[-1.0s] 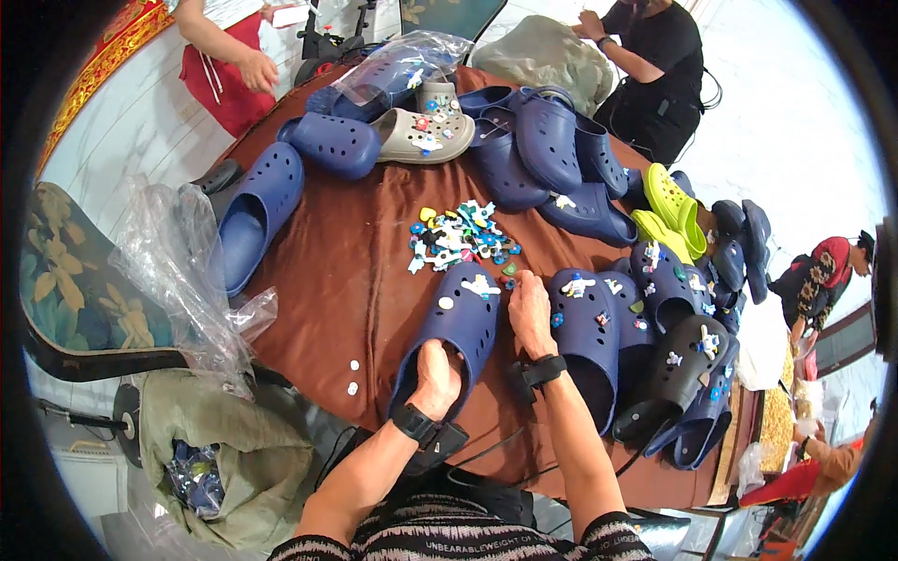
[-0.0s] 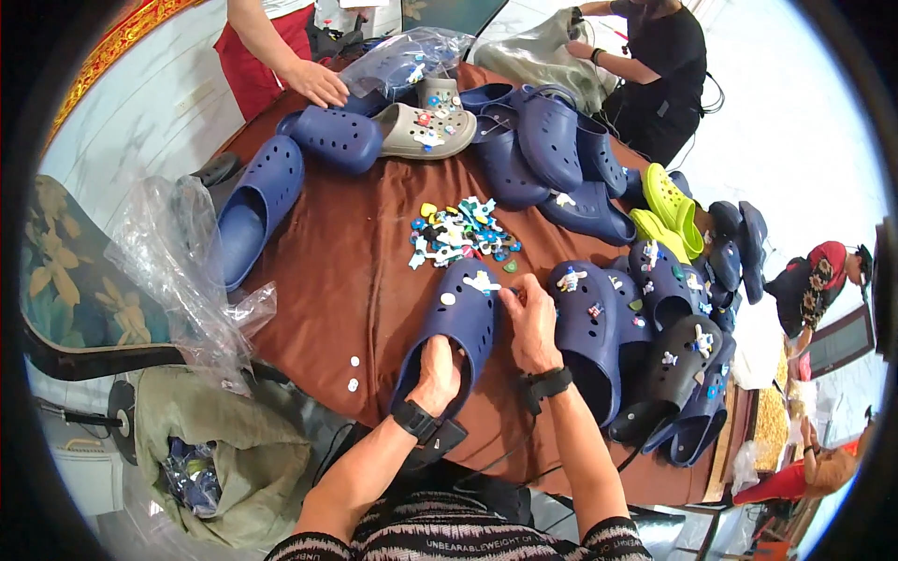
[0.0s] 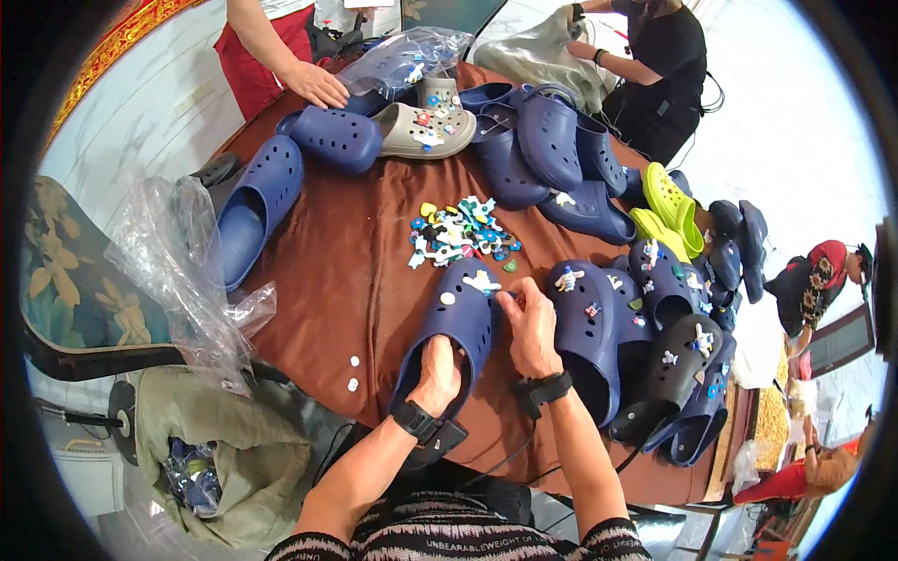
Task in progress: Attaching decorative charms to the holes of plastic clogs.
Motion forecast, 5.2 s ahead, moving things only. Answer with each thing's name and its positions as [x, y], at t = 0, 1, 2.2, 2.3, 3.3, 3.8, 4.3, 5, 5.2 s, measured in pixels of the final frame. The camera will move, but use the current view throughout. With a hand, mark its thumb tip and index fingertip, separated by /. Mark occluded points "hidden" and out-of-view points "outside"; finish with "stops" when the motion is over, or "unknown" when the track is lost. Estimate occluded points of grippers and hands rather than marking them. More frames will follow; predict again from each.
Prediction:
small blue and white charm: [495, 295] [489, 324] [481, 326] [480, 327] [493, 331] stops
left hand: [447, 311]/[470, 305] [461, 323]/[470, 314] [438, 324]/[453, 320] [437, 323]/[453, 320] [457, 344]/[468, 335] stops
right hand: [503, 295]/[516, 295] [497, 350]/[489, 327] [496, 284]/[499, 274] [496, 286]/[499, 278] [486, 356]/[490, 346] [483, 368]/[483, 352] [477, 377]/[473, 351] [482, 358]/[484, 347] [483, 359]/[485, 349]

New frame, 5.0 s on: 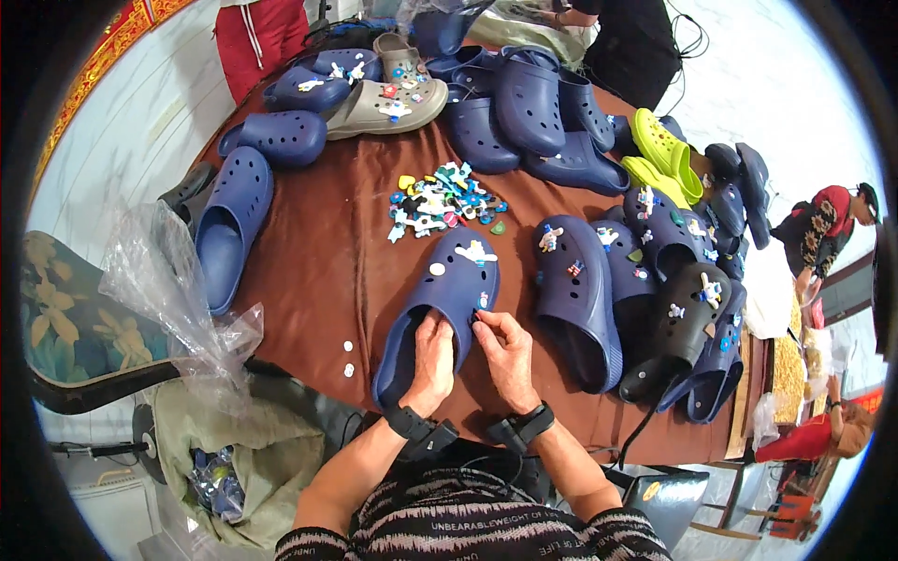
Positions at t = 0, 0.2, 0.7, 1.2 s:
right hand: [476, 328]/[477, 316] [477, 328]/[479, 318] [476, 341]/[472, 323] [478, 353]/[479, 321]

